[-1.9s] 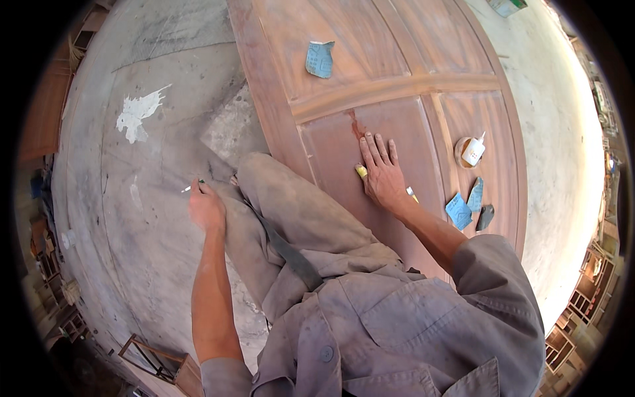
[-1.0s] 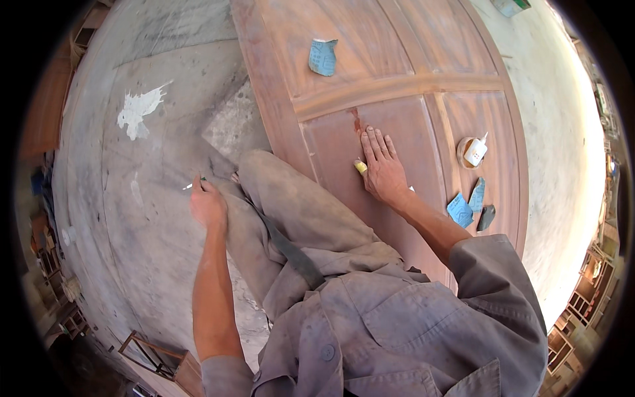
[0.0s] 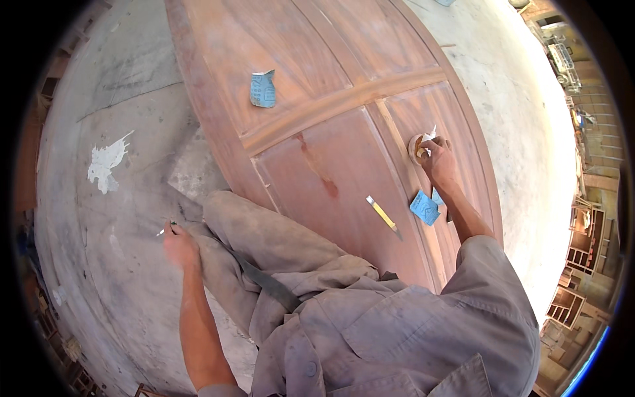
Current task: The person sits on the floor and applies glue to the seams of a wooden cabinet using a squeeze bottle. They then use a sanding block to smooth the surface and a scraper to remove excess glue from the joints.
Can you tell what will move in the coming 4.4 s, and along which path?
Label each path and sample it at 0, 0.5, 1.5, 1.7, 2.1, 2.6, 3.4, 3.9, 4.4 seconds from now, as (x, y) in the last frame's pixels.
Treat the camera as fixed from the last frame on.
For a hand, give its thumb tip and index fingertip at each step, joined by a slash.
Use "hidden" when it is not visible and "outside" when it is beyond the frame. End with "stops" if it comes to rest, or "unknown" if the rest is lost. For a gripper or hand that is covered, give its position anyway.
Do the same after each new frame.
right hand: (422, 149)/(421, 142) (417, 145)/(417, 145) (422, 145)/(421, 141) (395, 147)/(396, 142) (322, 155)/(322, 150) (326, 174)/(320, 150) (317, 167)/(317, 141) (303, 163)/(305, 137) (305, 159)/(301, 138)

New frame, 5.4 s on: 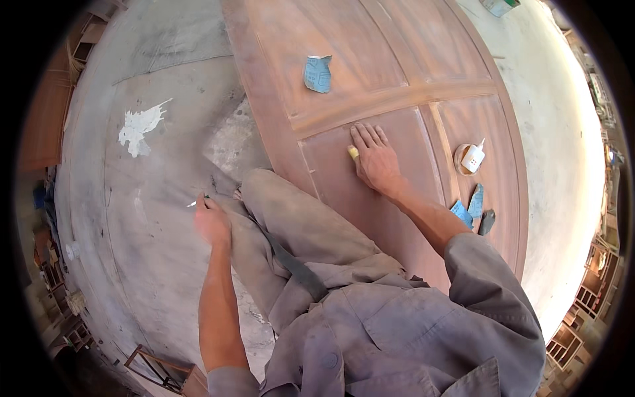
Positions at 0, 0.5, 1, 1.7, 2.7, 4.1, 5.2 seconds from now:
white squeeze glue bottle: (473, 158) (473, 158) (473, 158) (473, 158) (474, 150) (432, 125) (433, 125)
right hand: (349, 150)/(352, 129) (359, 146)/(363, 123) (351, 184)/(352, 155) (452, 173)/(461, 166) (469, 154)/(476, 158) (432, 127)/(432, 122) (433, 125)/(433, 122)

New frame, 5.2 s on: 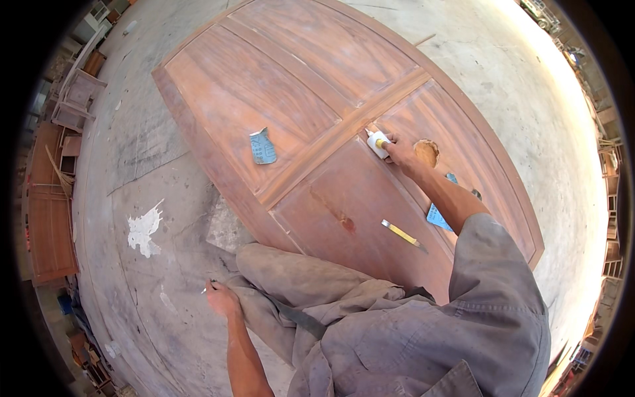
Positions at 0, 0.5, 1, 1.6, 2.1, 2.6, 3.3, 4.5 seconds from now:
white squeeze glue bottle: (379, 143) (383, 139) (376, 145) (375, 146) (377, 144) (371, 129) (370, 124) (360, 132)
right hand: (381, 142)/(380, 139) (384, 138)/(383, 137) (379, 144)/(378, 140) (377, 146)/(377, 141) (380, 147)/(377, 141) (374, 130)/(372, 124) (371, 122)/(369, 122) (362, 130)/(359, 127)

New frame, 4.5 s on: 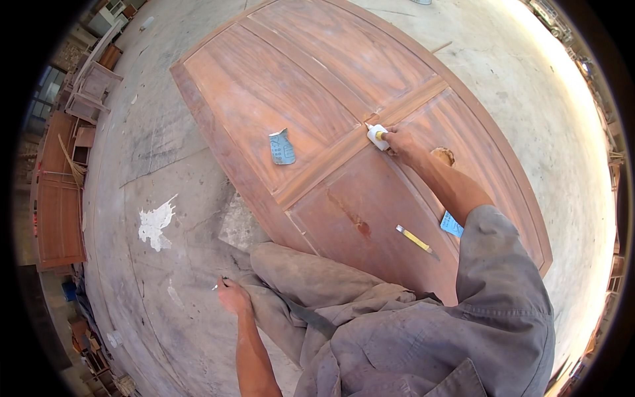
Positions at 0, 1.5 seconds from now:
white squeeze glue bottle: (379, 137) (359, 199)
right hand: (381, 135)/(378, 132) (363, 198)/(359, 193)

